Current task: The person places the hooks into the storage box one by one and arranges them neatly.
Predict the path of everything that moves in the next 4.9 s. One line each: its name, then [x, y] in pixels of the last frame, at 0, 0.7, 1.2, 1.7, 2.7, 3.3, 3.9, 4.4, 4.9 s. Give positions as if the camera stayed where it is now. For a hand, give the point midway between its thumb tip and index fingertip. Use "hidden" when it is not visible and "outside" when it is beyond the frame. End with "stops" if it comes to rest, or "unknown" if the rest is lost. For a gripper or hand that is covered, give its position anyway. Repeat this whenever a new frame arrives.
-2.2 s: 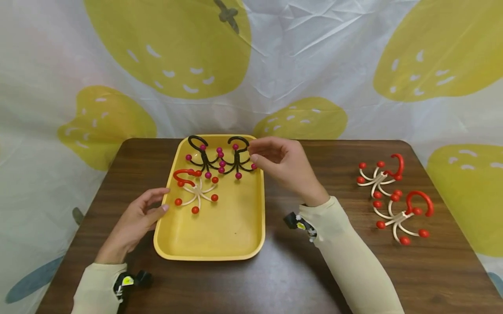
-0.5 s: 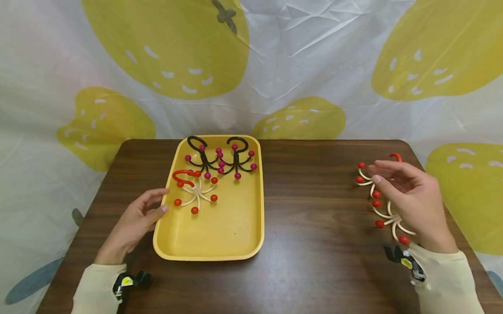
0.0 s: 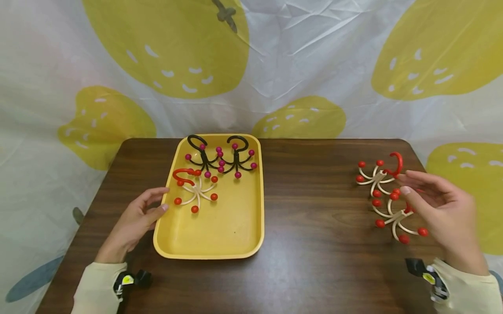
cream multi-prong hanger with red hook and red ball tips: [401, 215] [401, 215] [400, 215] [401, 215] [393, 207] [381, 199] [359, 190] [339, 181] [312, 174]
right hand: [397, 181] [425, 188] [413, 191] [415, 191] [414, 183] [399, 175] [377, 166] [357, 153] [325, 144]

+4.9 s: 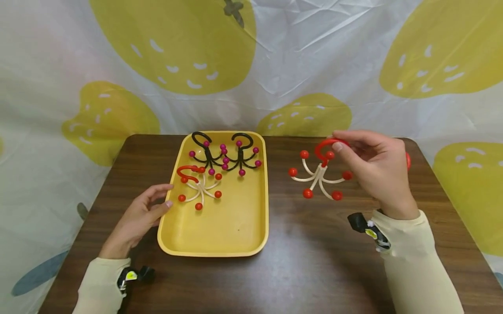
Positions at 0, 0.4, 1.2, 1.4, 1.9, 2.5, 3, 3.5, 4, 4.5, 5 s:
cream multi-prong hanger with red hook and red ball tips: [321, 172] [296, 170] [258, 177] [250, 180] [240, 183] [238, 185] stops
right hand: [332, 142] [304, 143] [257, 152] [250, 155] [239, 158] [239, 163] [239, 168] [241, 166] [248, 162] [268, 156] [293, 151]

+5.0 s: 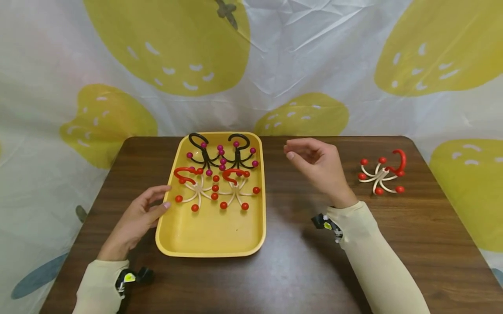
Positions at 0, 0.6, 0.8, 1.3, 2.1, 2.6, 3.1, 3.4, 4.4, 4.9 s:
cream multi-prong hanger with red hook and red ball tips: [382, 174] [382, 174] [382, 174] [382, 174] [382, 174] [382, 175] [381, 173] [381, 173] [376, 174] [368, 173]
right hand: [288, 150] [327, 146] [342, 145] [373, 146] [402, 149] [399, 151] [393, 156] [394, 157] [397, 150] [389, 146]

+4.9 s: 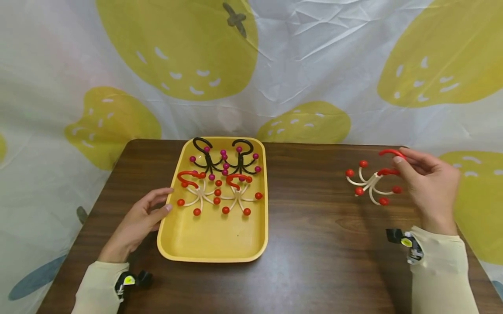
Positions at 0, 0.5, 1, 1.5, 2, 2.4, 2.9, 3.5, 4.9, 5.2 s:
cream multi-prong hanger with red hook and red ball tips: [373, 181] [361, 179] [345, 179] [322, 180] [303, 185] [284, 191] [257, 204] [223, 212] [196, 229] [195, 230]
right hand: [391, 155] [378, 151] [359, 151] [334, 153] [311, 158] [291, 164] [258, 175] [217, 184] [191, 208] [189, 211]

